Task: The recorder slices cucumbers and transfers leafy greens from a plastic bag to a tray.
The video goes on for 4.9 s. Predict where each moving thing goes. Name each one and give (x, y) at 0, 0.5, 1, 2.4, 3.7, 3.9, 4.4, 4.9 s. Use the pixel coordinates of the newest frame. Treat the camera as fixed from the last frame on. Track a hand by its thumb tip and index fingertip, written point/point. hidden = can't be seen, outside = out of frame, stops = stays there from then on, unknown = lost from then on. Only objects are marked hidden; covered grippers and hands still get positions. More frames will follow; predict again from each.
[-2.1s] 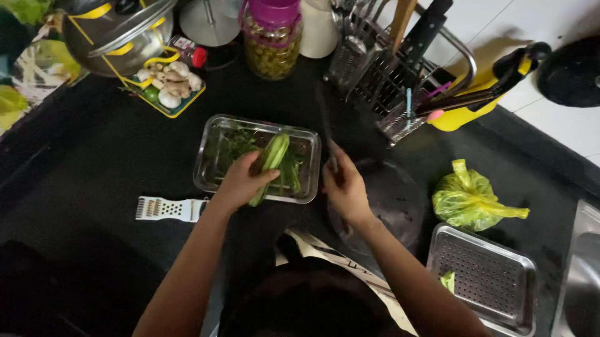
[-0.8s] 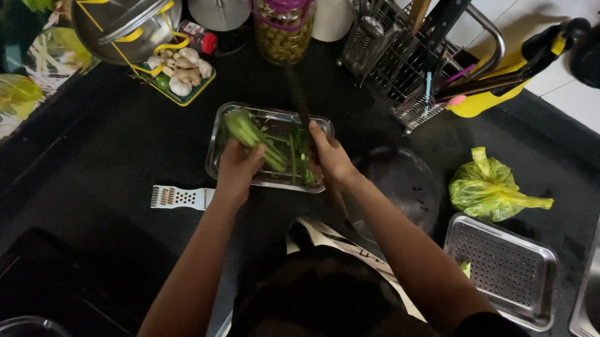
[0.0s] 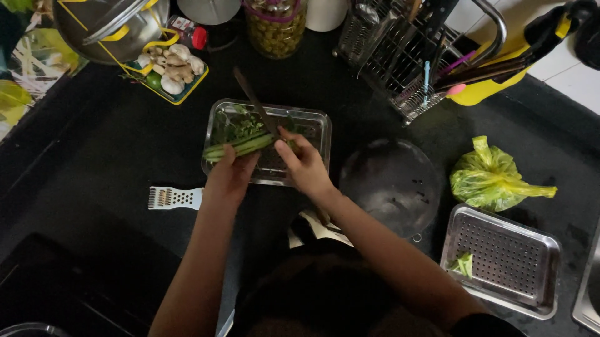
kitchen knife: (272, 126) (295, 124) (366, 180) (433, 202) (415, 200) (417, 200) (426, 200) (445, 191)
cucumber (whole, then one half): (239, 147) (233, 147) (316, 177) (407, 186) (413, 189) (415, 189) (412, 189) (413, 178)
cucumber half: hidden hidden hidden hidden hidden hidden (438, 189) (453, 179)
left hand: (215, 145)/(235, 144) (211, 144)/(226, 137) (324, 172)/(309, 176) (412, 185)/(395, 176) (417, 189)/(402, 178) (417, 187)/(401, 177) (422, 191)/(399, 178) (420, 193)/(404, 171)
right hand: (278, 146)/(280, 135) (301, 120)/(294, 143) (357, 189)/(366, 181) (440, 234)/(443, 233) (423, 233)/(427, 225) (424, 233)/(427, 226) (432, 228)/(434, 234) (445, 220)/(450, 222)

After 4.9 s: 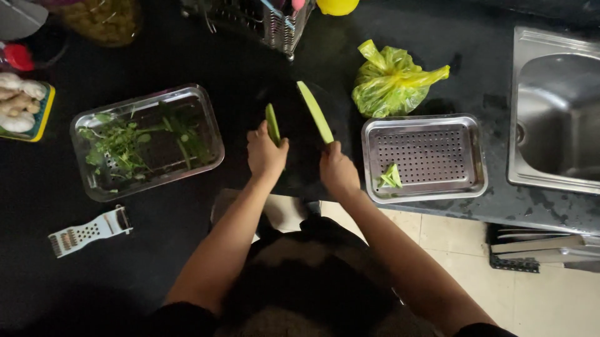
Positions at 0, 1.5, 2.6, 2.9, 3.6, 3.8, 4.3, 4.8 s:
kitchen knife: (316, 126) (292, 126) (295, 125) (293, 134) (293, 134) (292, 130) (296, 137) (302, 133)
cucumber (whole, then one half): (274, 127) (288, 130) (284, 129) (286, 129) stops
left hand: (285, 140)/(264, 124) (287, 145)/(283, 122) (281, 146)/(279, 125) (284, 148)/(279, 128) (284, 150)/(280, 134) (284, 147)/(281, 130) (283, 151)/(282, 137) (284, 153)/(284, 141)
right hand: (325, 155)/(332, 154) (313, 168)/(308, 144) (308, 159)/(311, 145) (310, 170)/(307, 153) (312, 167)/(310, 151) (307, 161)/(309, 146) (310, 168)/(313, 150) (308, 155)/(314, 146)

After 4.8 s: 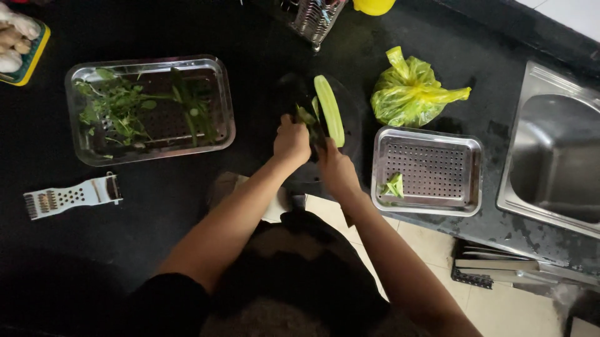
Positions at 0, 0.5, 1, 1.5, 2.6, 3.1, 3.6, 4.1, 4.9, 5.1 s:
kitchen knife: (319, 129) (317, 136) (312, 137) (314, 134) (313, 136) (313, 134) (310, 137) stops
left hand: (298, 147)/(299, 134) (296, 152)/(296, 126) (299, 149)/(297, 133) (297, 160)/(298, 127) (298, 140)/(296, 133) (298, 140)/(298, 133) (297, 139)/(297, 135) stops
right hand: (321, 153)/(328, 145) (325, 165)/(327, 155) (323, 175)/(326, 158) (317, 151)/(322, 139) (318, 161)/(321, 153) (319, 160)/(321, 150) (312, 161)/(316, 153) (319, 169)/(324, 155) stops

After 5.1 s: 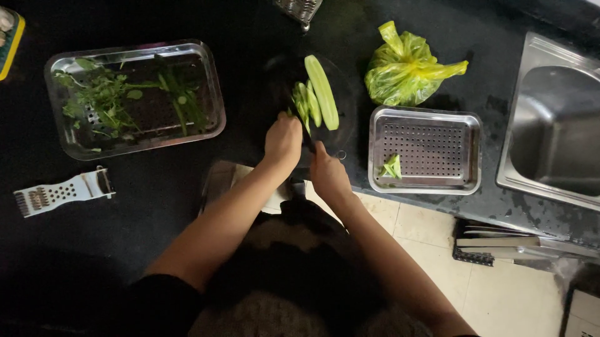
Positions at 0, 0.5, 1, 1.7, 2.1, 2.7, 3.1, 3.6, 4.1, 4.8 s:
kitchen knife: (303, 127) (302, 127) (299, 132) (297, 131) (301, 123) (299, 151) (317, 136) (318, 134) (315, 140) (341, 152)
cucumber (whole, then one half): (304, 106) (303, 107) (305, 107) (302, 107) (304, 111) (308, 114) (298, 112) (297, 109) (293, 102) (333, 120)
left hand: (288, 128)/(290, 128) (287, 126)/(285, 124) (290, 129)/(285, 130) (283, 131)/(284, 132) (299, 130)/(289, 120) (304, 105)/(302, 99) (299, 107)/(293, 84) (304, 106)/(292, 79) (306, 112)/(278, 84) (346, 114)/(329, 81)
right hand: (315, 157)/(318, 146) (311, 153)/(314, 143) (306, 152)/(311, 143) (305, 154)/(308, 149) (310, 162)/(326, 149) (305, 178)/(316, 159) (324, 166)/(327, 161) (331, 169)/(333, 164) (325, 165)/(326, 162) (344, 177)/(345, 177)

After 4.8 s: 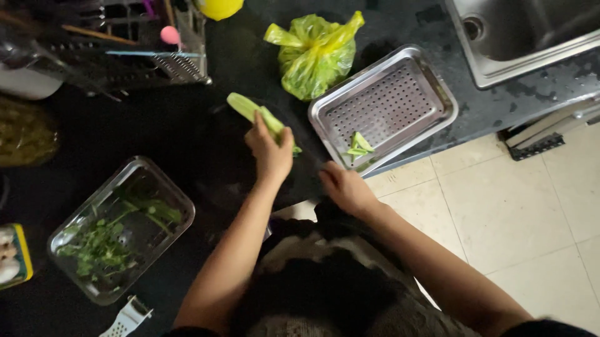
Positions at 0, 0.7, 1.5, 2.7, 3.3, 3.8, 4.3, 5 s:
kitchen knife: (306, 159) (379, 140) (399, 133) (412, 135) (318, 129) (270, 141) (263, 145) (262, 145)
cucumber (whole, then one half): (281, 137) (353, 125) (346, 123) stops
cucumber half: (253, 112) (253, 112) (253, 112) (253, 112) (243, 140) (245, 149) (251, 142) (248, 144)
small pile of cucumber slices: (359, 145) (362, 146) (365, 146) (386, 128) stops
left hand: (287, 125)/(256, 109) (351, 133)/(332, 104) (368, 155)/(372, 149) (332, 114)/(332, 97) (250, 140)/(232, 138) (247, 159)/(232, 148) (253, 142)/(233, 125) (253, 161)/(241, 144)
right hand: (321, 178)/(325, 176) (391, 171)/(393, 172) (411, 166)/(410, 159) (415, 166)/(417, 166) (333, 161)/(340, 155) (288, 165)/(281, 147) stops

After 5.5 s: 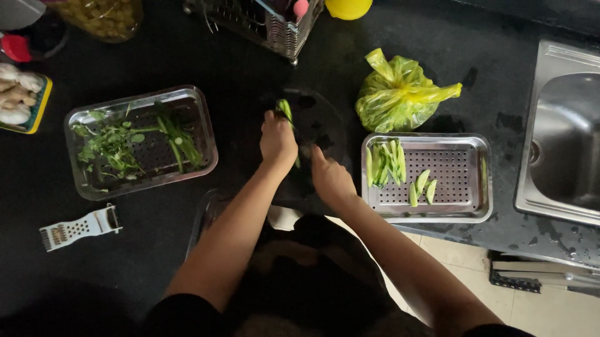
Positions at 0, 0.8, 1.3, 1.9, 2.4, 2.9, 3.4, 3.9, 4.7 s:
kitchen knife: (300, 137) (299, 138) (299, 139) (300, 141) (301, 147) (299, 149) (299, 152) (297, 152) (297, 164)
left hand: (283, 144)/(281, 123) (284, 142)/(280, 125) (287, 146)/(281, 130) (283, 142)/(281, 132) (284, 140)/(282, 135) (282, 146)/(283, 145) (280, 148)/(282, 148) (285, 156)/(283, 154) (283, 160)/(282, 158)
right hand: (318, 168)/(314, 148) (321, 171)/(317, 152) (322, 171)/(317, 151) (322, 175)/(318, 157) (320, 177)/(317, 159) (320, 176)/(315, 161) (321, 179)/(314, 161) (315, 177)/(312, 164) (319, 187)/(315, 176)

